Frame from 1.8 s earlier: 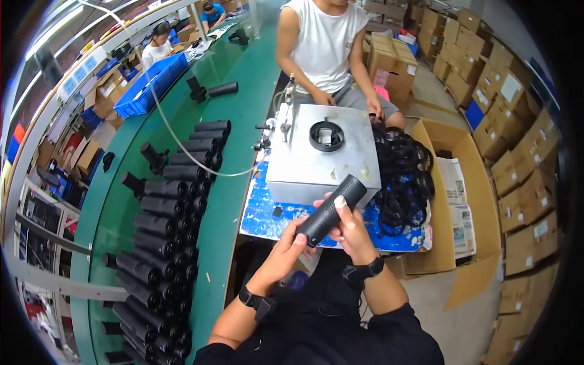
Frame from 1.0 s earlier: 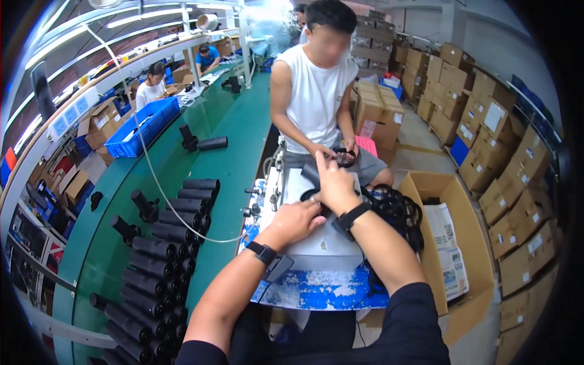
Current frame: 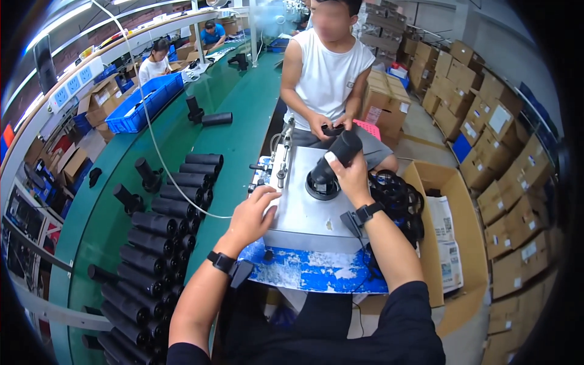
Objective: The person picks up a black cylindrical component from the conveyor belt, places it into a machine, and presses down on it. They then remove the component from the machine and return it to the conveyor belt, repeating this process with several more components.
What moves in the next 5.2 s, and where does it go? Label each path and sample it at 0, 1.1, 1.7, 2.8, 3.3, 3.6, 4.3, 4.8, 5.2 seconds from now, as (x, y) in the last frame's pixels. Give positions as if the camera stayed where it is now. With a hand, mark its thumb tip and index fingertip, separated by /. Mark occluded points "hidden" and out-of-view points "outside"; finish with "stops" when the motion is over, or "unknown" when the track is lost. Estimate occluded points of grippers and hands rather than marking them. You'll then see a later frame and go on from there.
black cylindrical component: (334, 159) (329, 171) (330, 172) (120, 200) (132, 197) stops
black cylindrical component: (102, 276) (102, 276) (102, 276) (102, 276) (102, 276) (71, 253) (300, 312) (296, 304) (302, 291)
left hand: (277, 208)/(281, 195) (256, 184)/(254, 173) (256, 174)/(253, 165) (183, 364)/(185, 359) outside outside (273, 316)/(287, 315) (268, 313)/(281, 315) (272, 311)/(281, 306)
right hand: (332, 158)/(346, 142) (321, 182)/(332, 163) (323, 181)/(336, 163) (106, 205)/(110, 181) (103, 256)/(92, 238) (103, 244)/(91, 218) (287, 318)/(283, 311) (288, 308)/(284, 301) (300, 289)/(299, 277)

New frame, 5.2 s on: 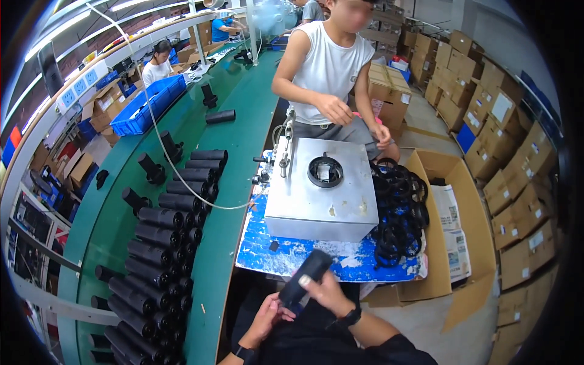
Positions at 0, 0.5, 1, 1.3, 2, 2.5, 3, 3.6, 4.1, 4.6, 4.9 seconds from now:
black cylindrical component: (306, 279) (339, 153) (331, 157) (369, 116) (320, 146) (336, 129) (336, 153) (325, 159) stops
left hand: (276, 302)/(286, 297) (273, 303)/(277, 297) (274, 305)/(279, 299) (275, 302)/(280, 297) (330, 184)/(321, 182) (319, 187)/(321, 177) (258, 212)/(262, 203) (256, 213)/(260, 204) (255, 199)/(260, 190) (256, 167)/(257, 159) (259, 165)/(258, 159)
right hand: (303, 276)/(303, 265) (332, 155)/(340, 147) (320, 163)/(335, 148) (355, 111)/(370, 99) (329, 154)/(318, 129) (337, 136)/(343, 116) (333, 153)/(345, 139) (317, 167)/(334, 147) (321, 173)/(328, 149) stops

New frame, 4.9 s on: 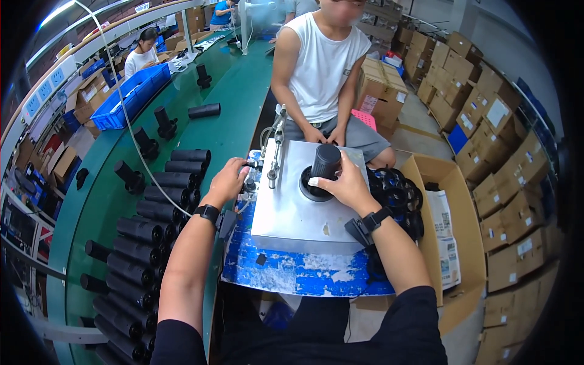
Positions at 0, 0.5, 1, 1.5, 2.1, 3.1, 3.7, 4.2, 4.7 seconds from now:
black cylindrical component: (324, 168) (326, 167) (324, 168) (326, 168) (326, 169) (186, 322) (77, 215) (121, 196) hidden
black cylindrical component: (98, 251) (98, 251) (98, 251) (98, 251) (98, 251) (98, 251) (98, 251) (98, 251) (91, 218)
left hand: (248, 169)/(246, 161) (247, 171)/(245, 164) (247, 170)/(244, 163) (248, 169)/(244, 161) (250, 168)/(245, 158) (206, 350)/(203, 342) (207, 350)/(206, 342) stops
right hand: (316, 182)/(329, 155) (319, 182)/(327, 155) (315, 179)/(327, 157) (317, 177)/(330, 156) (317, 182)/(326, 164) (217, 322)/(206, 333) (89, 220)/(79, 177) (116, 193)/(119, 174) (99, 205)/(93, 185)

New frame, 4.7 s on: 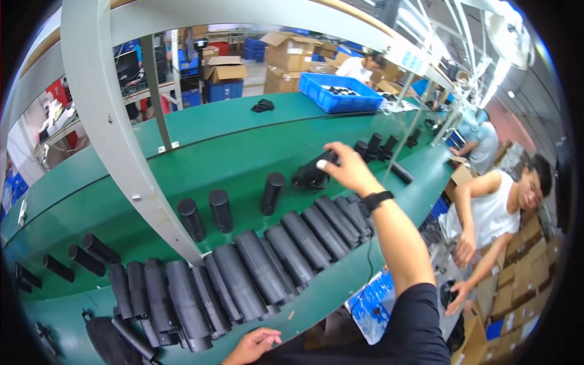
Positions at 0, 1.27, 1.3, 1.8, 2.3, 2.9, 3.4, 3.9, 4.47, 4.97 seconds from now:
black cylindrical component: (315, 170) (449, 332) (457, 321) (453, 282) (452, 285) (448, 284) (465, 279) (341, 157) (328, 160) (328, 160)
black cylindrical component: (272, 193) (272, 193) (272, 193) (272, 193) (272, 193) (272, 193) (272, 193) (272, 193) (299, 177) (462, 255)
left hand: (271, 340)/(278, 334) (419, 290)/(423, 289) (418, 285)/(423, 284) (406, 265)/(409, 262) (412, 250)/(413, 244) (417, 243)/(413, 235) (347, 309)/(349, 306) (301, 325)/(308, 320) (306, 322)/(315, 317) (310, 314)/(316, 312)
right hand: (323, 167)/(329, 147) (458, 338)/(455, 328) (462, 327)/(460, 319) (451, 285)/(464, 280) (448, 290)/(457, 282) (447, 290)/(456, 283) (467, 280)/(472, 275) (346, 150)/(362, 141) (303, 173)/(306, 159) (485, 231)/(485, 195)

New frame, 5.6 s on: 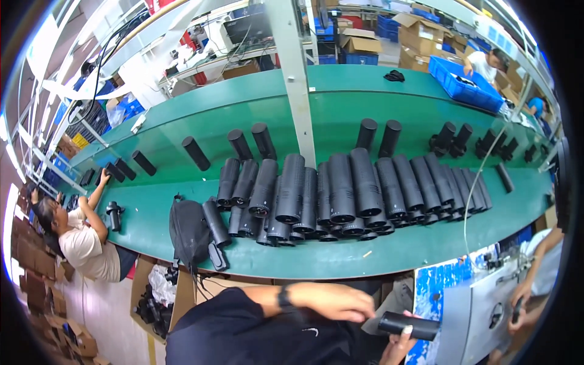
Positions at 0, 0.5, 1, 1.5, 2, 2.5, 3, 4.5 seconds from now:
black cylindrical component: (409, 326) (400, 328) (403, 323) (403, 323) (403, 323) (402, 320) (411, 313) (418, 345)
left hand: (361, 321)/(369, 319) (246, 153)/(228, 152) (251, 173)/(234, 169) (255, 165)/(244, 164) (205, 181)/(193, 171) (184, 223)/(178, 210) (201, 228)/(195, 214) (403, 259)/(405, 260)
right hand: (409, 324)/(411, 314) (399, 326)/(406, 317) (408, 323)/(408, 313) (406, 323)/(407, 313) (408, 323)/(406, 313) (407, 321)/(405, 310) (422, 317)/(413, 303) (422, 351)/(424, 339)

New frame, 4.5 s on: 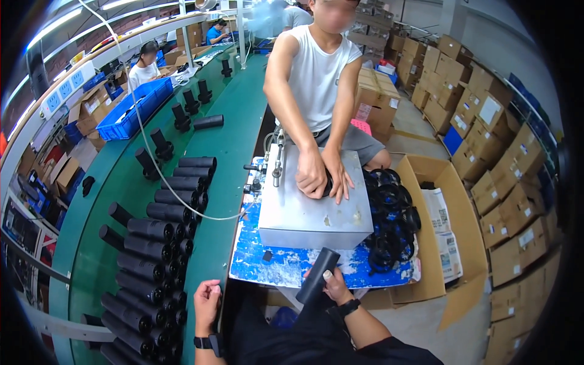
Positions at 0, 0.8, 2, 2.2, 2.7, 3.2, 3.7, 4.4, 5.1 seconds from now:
black cylindrical component: (318, 276) (326, 272) (320, 164) (323, 164) (323, 166) (322, 169) (323, 168) (91, 168) (108, 242)
right hand: (326, 273)/(315, 266) (343, 264)/(319, 261) (313, 172)/(328, 156) (316, 174)/(329, 158) (318, 177)/(325, 158) (317, 181)/(325, 162) (316, 179)/(329, 163) (114, 145)/(118, 92) (107, 205)/(111, 191)

